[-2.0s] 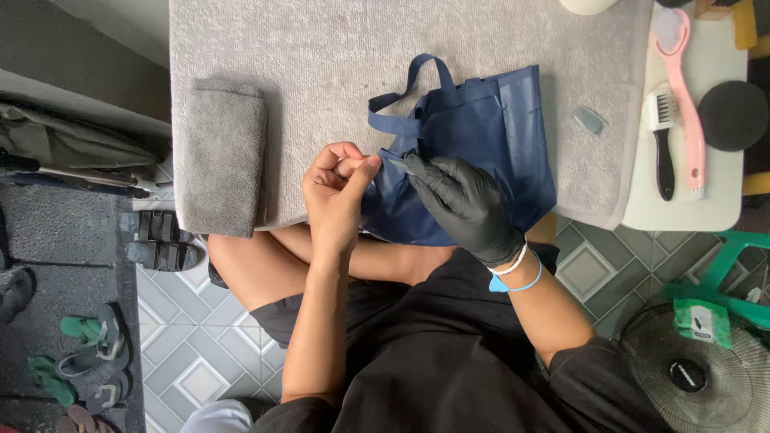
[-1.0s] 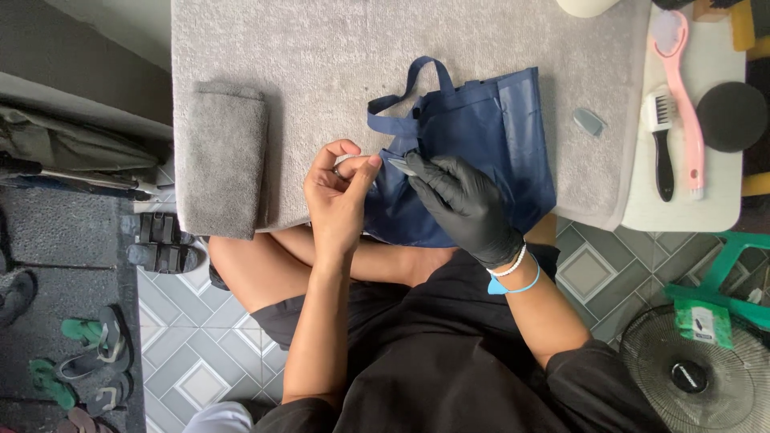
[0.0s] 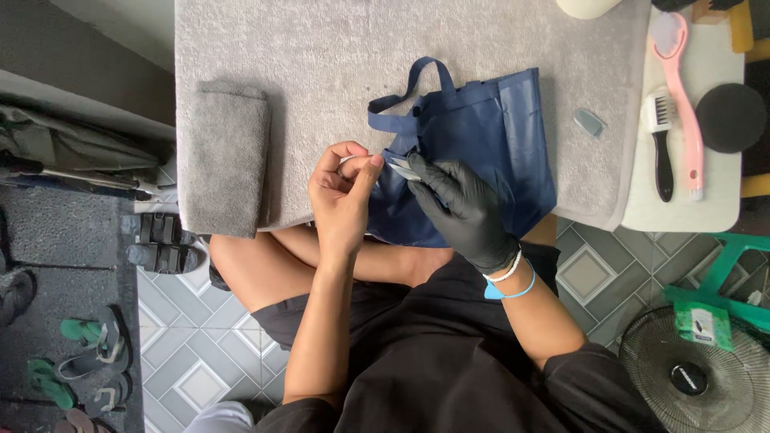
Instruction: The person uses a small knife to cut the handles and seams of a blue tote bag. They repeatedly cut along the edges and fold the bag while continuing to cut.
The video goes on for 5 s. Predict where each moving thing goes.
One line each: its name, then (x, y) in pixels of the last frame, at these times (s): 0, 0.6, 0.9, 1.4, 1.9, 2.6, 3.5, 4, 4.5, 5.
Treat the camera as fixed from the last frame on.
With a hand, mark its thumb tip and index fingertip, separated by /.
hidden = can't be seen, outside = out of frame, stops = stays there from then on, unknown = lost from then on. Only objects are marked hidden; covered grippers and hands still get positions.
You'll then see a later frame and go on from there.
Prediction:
black thread snips: (411, 172) (409, 169) (408, 170) (408, 170) (425, 171) (427, 164) (434, 163) (439, 164) (444, 171) (444, 171)
left hand: (378, 160)/(364, 155) (380, 161)/(366, 157) (381, 162)/(367, 158) (383, 163)/(371, 161) (383, 160)/(372, 155) (404, 179)/(389, 164) (393, 175)/(398, 170) (388, 165)/(392, 162) (397, 170)/(399, 167) (399, 166)/(403, 164)
right hand: (415, 179)/(409, 155) (416, 177)/(410, 156) (418, 181)/(409, 159) (416, 181)/(410, 161) (423, 175)/(422, 155) (413, 163)/(422, 137) (414, 156)/(422, 137) (418, 159)/(425, 138) (426, 167)/(439, 143) (425, 164)/(436, 143)

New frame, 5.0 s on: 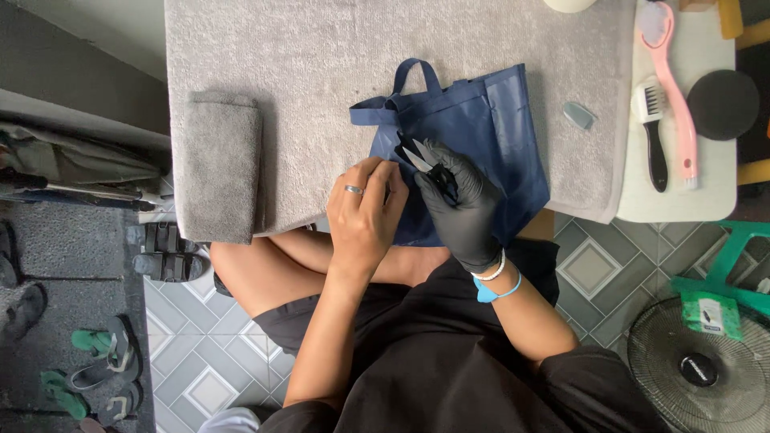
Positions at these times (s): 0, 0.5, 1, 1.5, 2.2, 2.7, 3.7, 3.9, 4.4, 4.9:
blue tote bag: (463, 144) (461, 151) (460, 153) (459, 151) (455, 145) (455, 145) (457, 152) (455, 154) (432, 150) (432, 152)
black thread snips: (433, 171) (420, 188) (406, 177) (402, 170) (456, 174) (455, 179) (430, 188) (426, 188) (434, 177) (452, 181)
left hand: (388, 168)/(392, 166) (387, 170)/(389, 167) (389, 177)/(393, 174) (390, 174)/(394, 173) (278, 216)/(303, 209) (284, 219)/(257, 206) (361, 180)/(342, 152) (363, 183)/(342, 164) (314, 159)/(304, 154) (362, 176)/(307, 145)
right hand: (415, 165)/(424, 144) (416, 191)/(414, 165) (411, 181)/(415, 163) (401, 183)/(407, 162) (439, 168)/(450, 147) (437, 172)/(447, 154) (417, 185)/(417, 164) (414, 186)/(413, 161) (420, 179)/(420, 156) (433, 183)/(438, 160)

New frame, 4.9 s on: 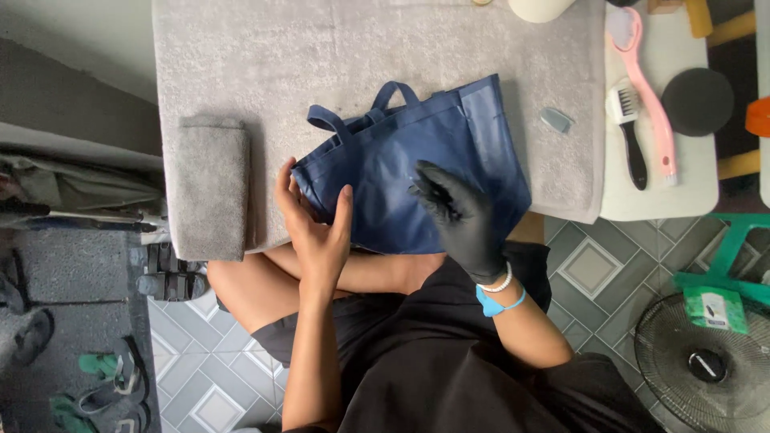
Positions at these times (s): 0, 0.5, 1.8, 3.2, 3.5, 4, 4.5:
black thread snips: (431, 190) (518, 174) (629, 168) (452, 225) (428, 238) (432, 245) (424, 244)
small grey blade cap: (556, 119) (556, 119) (556, 119) (373, 201) (378, 226) (373, 196) (383, 206)
left hand: (345, 189)/(290, 162) (380, 197)/(363, 179) (455, 156)/(450, 136) (367, 215)/(354, 190) (359, 218)/(358, 202) (362, 213)/(354, 192) (371, 226)/(365, 206)
right hand: (413, 193)/(416, 171) (502, 167)/(514, 149) (603, 153)/(626, 140) (447, 230)/(437, 229) (421, 244)/(415, 212) (431, 239)/(431, 203) (425, 237)/(420, 219)

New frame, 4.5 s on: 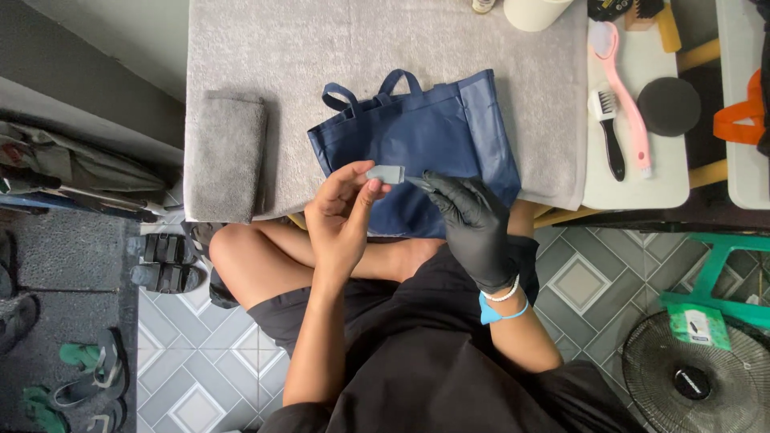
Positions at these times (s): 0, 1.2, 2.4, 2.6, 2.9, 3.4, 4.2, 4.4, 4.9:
blue tote bag: (417, 147) (417, 147) (417, 147) (417, 147) (417, 147) (411, 160) (399, 222) (402, 222) (386, 219)
black thread snips: (423, 185) (427, 200) (572, 149) (672, 130) (644, 73) (626, 80) stops
small grey blade cap: (386, 174) (400, 182) (547, 127) (648, 105) (620, 61) hidden hidden hidden hidden
left hand: (376, 182)/(372, 163) (408, 199)/(394, 180) (393, 188)/(391, 177) (385, 179)/(385, 176) (397, 180)/(398, 178) (348, 149)/(307, 129) (373, 212)/(359, 146) (361, 216)/(348, 172) (358, 248)/(359, 241)
right hand: (424, 190)/(421, 169) (419, 202)/(422, 173) (563, 139)/(577, 126) (681, 109)/(676, 112) (649, 63)/(645, 70) (484, 157)/(509, 135) (431, 205)/(423, 199) (426, 199)/(428, 168) (477, 210)/(491, 184)

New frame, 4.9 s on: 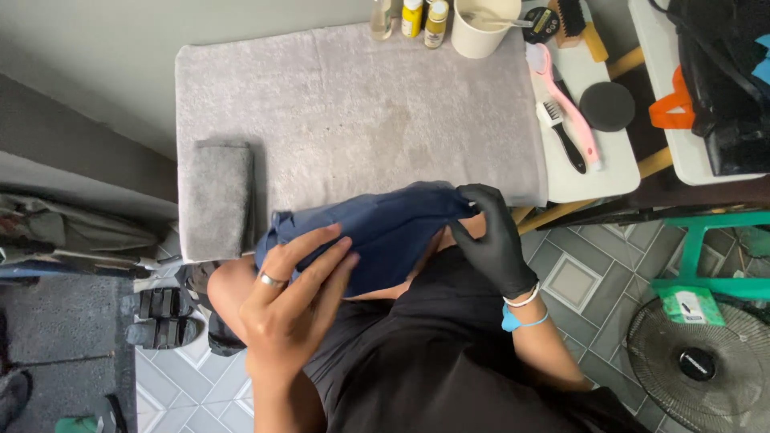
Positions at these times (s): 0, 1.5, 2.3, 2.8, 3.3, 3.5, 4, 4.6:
blue tote bag: (373, 235) (407, 223) (420, 203) (420, 205) (406, 198) (410, 178) (394, 160) (408, 155)
left hand: (349, 255)/(349, 247) (432, 261)/(381, 186) (348, 191)/(333, 189) (342, 195)/(334, 193) (316, 151)/(310, 160) (319, 103)/(302, 126) (334, 89)/(319, 90) (422, 136)/(417, 120)
right hand: (454, 217)/(463, 192) (436, 208)/(439, 162) (490, 171)/(489, 162) (509, 147)/(501, 136) (483, 137)/(472, 148) (450, 73)/(452, 90) (417, 110)/(416, 107) (453, 113)/(446, 101)

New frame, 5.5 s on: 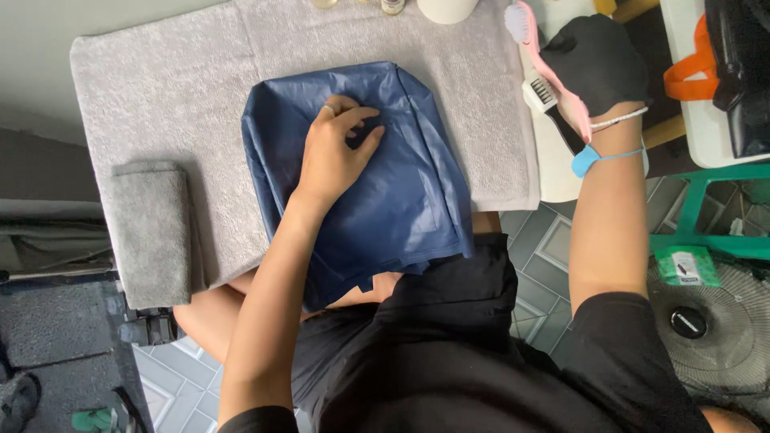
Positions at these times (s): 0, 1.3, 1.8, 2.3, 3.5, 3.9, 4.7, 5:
black thread snips: hidden (494, 99) (485, 166) (451, 186) (430, 182) (463, 180) (511, 222) (489, 224)
left hand: (381, 131)/(378, 115) (373, 137)/(373, 129) (397, 164)/(409, 147) (403, 168)/(413, 161) (407, 168)/(405, 169) (351, 195)/(359, 186) (399, 243)/(408, 233) (475, 238)/(446, 226)
right hand: (569, 42)/(571, 53) (474, 107)/(491, 92) (473, 168)/(483, 136) (444, 189)/(448, 165) (420, 185)/(418, 165) (451, 174)/(453, 162) (499, 221)/(507, 204) (488, 223)/(490, 209)

